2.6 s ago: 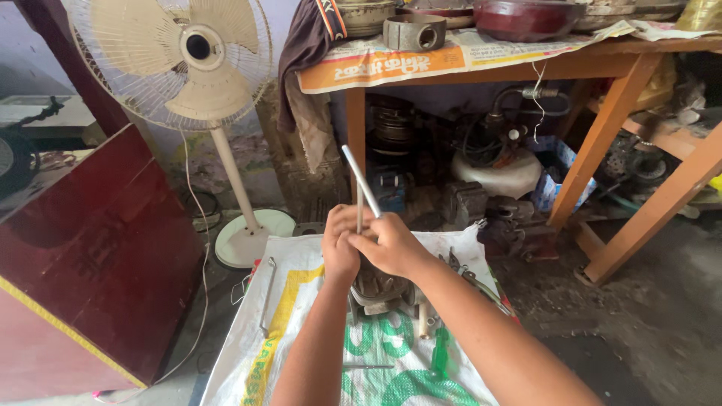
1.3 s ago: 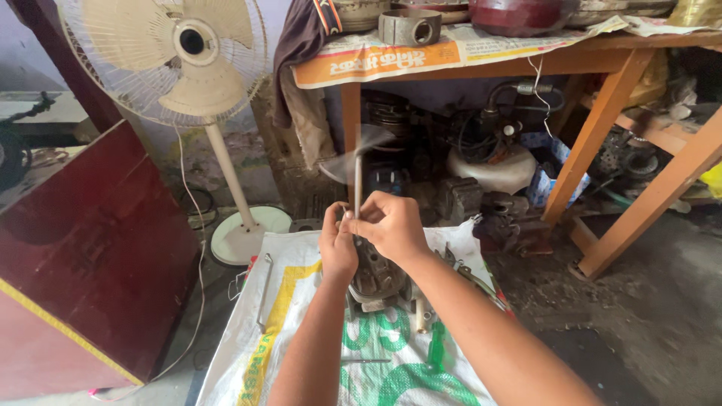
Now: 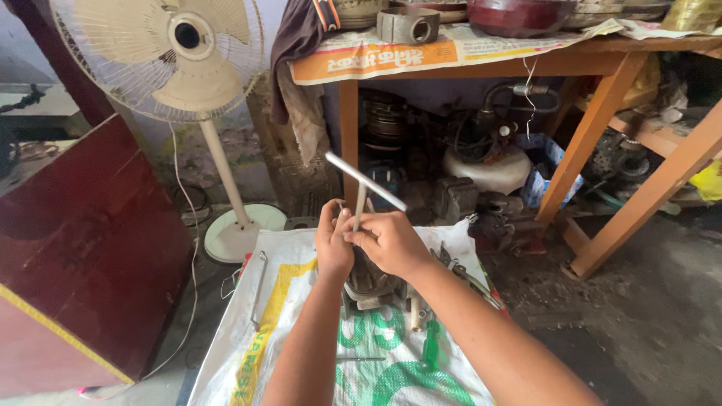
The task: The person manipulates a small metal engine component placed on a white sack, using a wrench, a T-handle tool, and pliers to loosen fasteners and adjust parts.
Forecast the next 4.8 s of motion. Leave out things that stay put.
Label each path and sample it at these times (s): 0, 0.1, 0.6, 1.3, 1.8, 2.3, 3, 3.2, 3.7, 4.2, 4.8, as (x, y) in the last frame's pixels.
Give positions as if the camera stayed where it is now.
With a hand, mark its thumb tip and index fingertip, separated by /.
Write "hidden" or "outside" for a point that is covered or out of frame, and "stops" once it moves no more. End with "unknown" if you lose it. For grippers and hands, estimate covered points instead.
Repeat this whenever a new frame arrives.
T-handle socket wrench: (360, 209) (352, 200) (449, 153) (475, 267) (490, 279) stops
silver ring spanner: hidden hidden (439, 299) (439, 299) (445, 276) (392, 242) (394, 244) (399, 252) (398, 266) (394, 278) (370, 303)
left hand: (345, 211)/(346, 204) (346, 212)/(346, 204) (347, 212)/(347, 204) (349, 212)/(348, 204) (348, 212)/(349, 205) (347, 215)/(347, 207) (350, 219)/(347, 211) (353, 220)/(346, 211) (355, 228)/(346, 211) (356, 222)/(347, 210) (354, 217)/(348, 206)
right hand: (350, 234)/(347, 226) (345, 229)/(346, 221) (409, 183)/(403, 174) (456, 293)/(440, 278) (447, 280)/(436, 270) (383, 237)/(385, 232) (378, 244)/(394, 238) (380, 249)/(402, 263) (379, 259)/(407, 288) (394, 277)/(396, 294) (368, 294)/(355, 307)

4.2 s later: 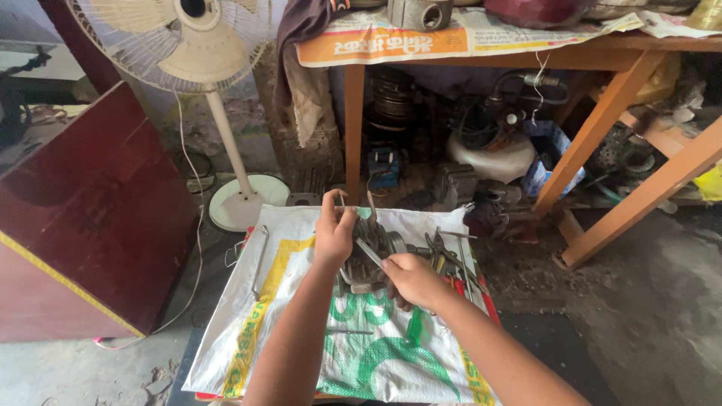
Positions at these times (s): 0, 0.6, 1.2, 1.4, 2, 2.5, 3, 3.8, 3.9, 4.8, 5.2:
silver ring spanner: (384, 265) (359, 287) (355, 289) (372, 264) (393, 245) (394, 232) (389, 221) (380, 263) (381, 263) (382, 254) (387, 240)
right hand: (385, 263)/(385, 279) (359, 278)/(347, 288) (355, 292)/(346, 300) (375, 278)/(364, 292) (391, 238)/(403, 264) (391, 231)/(412, 245) (386, 221)/(406, 234) (378, 260)/(389, 292) (380, 258)/(385, 287) (392, 253)/(388, 276) (381, 236)/(398, 248)

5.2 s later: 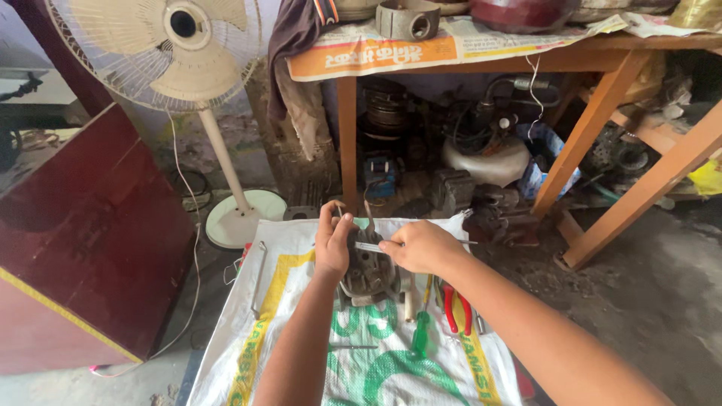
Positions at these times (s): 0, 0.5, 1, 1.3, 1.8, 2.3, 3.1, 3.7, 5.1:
silver ring spanner: (388, 250) (388, 240) (391, 265) (379, 273) (379, 293) (376, 297) (403, 243) (402, 242) (410, 269)
left hand: (347, 216)/(344, 206) (348, 217)/(345, 206) (349, 216)/(345, 206) (350, 216)/(346, 206) (348, 216)/(344, 206) (349, 220)/(344, 207) (346, 205)/(342, 196) (345, 202)/(341, 194) (363, 215)/(355, 208)
right hand: (382, 246)/(400, 258) (382, 239)/(399, 251) (382, 256)/(397, 282) (377, 265)/(382, 294) (388, 303)/(389, 332) (384, 318)/(376, 310) (414, 242)/(433, 261) (413, 240)/(436, 261) (402, 265)/(409, 260)

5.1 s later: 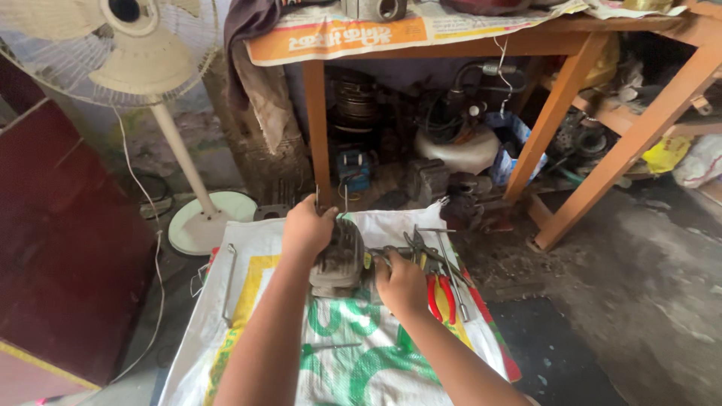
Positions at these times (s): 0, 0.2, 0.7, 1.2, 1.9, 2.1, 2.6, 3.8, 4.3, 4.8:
silver ring spanner: (387, 262) (381, 273) (377, 229) (379, 233) (379, 240) (378, 244) (384, 245) (361, 274) (389, 268) (399, 261)
left hand: (335, 209)/(326, 203) (335, 207)/(332, 201) (329, 209)/(325, 204) (333, 216)/(327, 213) (339, 197)/(324, 200) (337, 188)/(318, 188) (365, 215)/(331, 195) (354, 228)/(342, 173) (357, 206)/(340, 203) (340, 202)/(334, 197)
right hand: (379, 258)/(385, 252) (375, 273)/(382, 269) (385, 241)/(382, 249) (389, 246)/(382, 250) (384, 253)/(387, 258) (384, 254)/(386, 255) (394, 254)/(391, 262) (362, 275)/(364, 280) (391, 278)/(401, 283) (392, 285)/(405, 279)

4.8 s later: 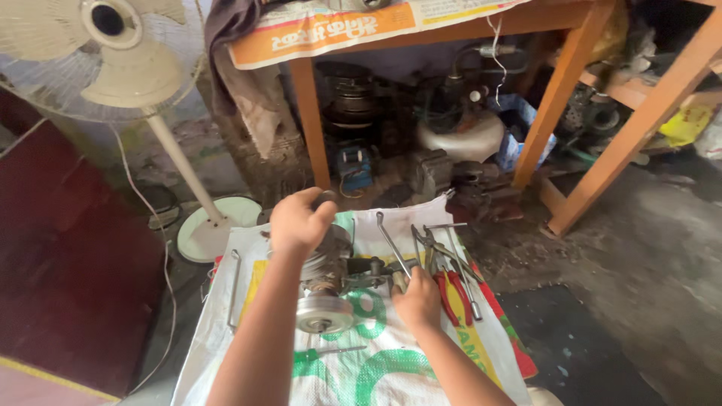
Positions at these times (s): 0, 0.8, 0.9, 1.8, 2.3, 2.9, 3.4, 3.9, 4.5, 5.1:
silver ring spanner: (402, 262) (415, 262) (417, 256) (397, 271) (392, 269) (401, 269) (409, 272) (405, 264) (382, 252) (382, 244)
small finned metal engine: (325, 272) (329, 273) (334, 272) (343, 266) (336, 270) (335, 263) (338, 268) stops
left hand: (331, 206)/(326, 201) (337, 214)/(338, 209) (345, 214)/(344, 205) (356, 216)/(361, 203) (343, 227)/(349, 216) (338, 183)/(345, 203) (346, 204)/(338, 197) (342, 196)/(337, 196) stops
right hand: (396, 286)/(409, 280) (404, 275)/(418, 279) (407, 268)/(417, 276) (396, 279)/(399, 283) (394, 282)/(397, 290) (413, 285)/(416, 291) (422, 283)/(420, 277) (431, 280)/(427, 293) (393, 252)/(391, 266) (393, 255)/(401, 256)

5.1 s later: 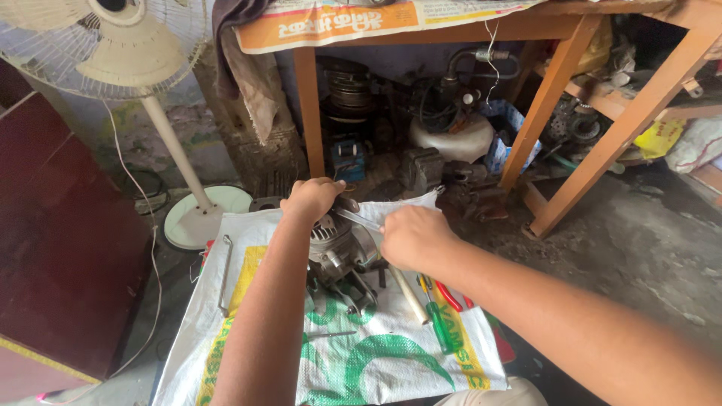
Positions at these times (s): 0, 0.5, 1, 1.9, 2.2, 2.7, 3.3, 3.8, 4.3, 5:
silver ring spanner: (378, 228) (373, 231) (373, 238) (366, 238) (350, 245) (336, 257) (351, 255) (376, 235) (381, 236) (376, 225)
left hand: (342, 183)/(338, 186) (344, 185)/(340, 187) (349, 187)/(340, 191) (324, 202)/(334, 198) stops
right hand: (388, 238)/(395, 240) (374, 229)/(372, 245) (376, 237)/(371, 253) (371, 237)/(371, 256) (351, 246)/(344, 264) (330, 251)/(320, 269) (351, 249)/(341, 264) (375, 230)/(364, 246) (386, 232)/(381, 251) (377, 221)/(379, 241)

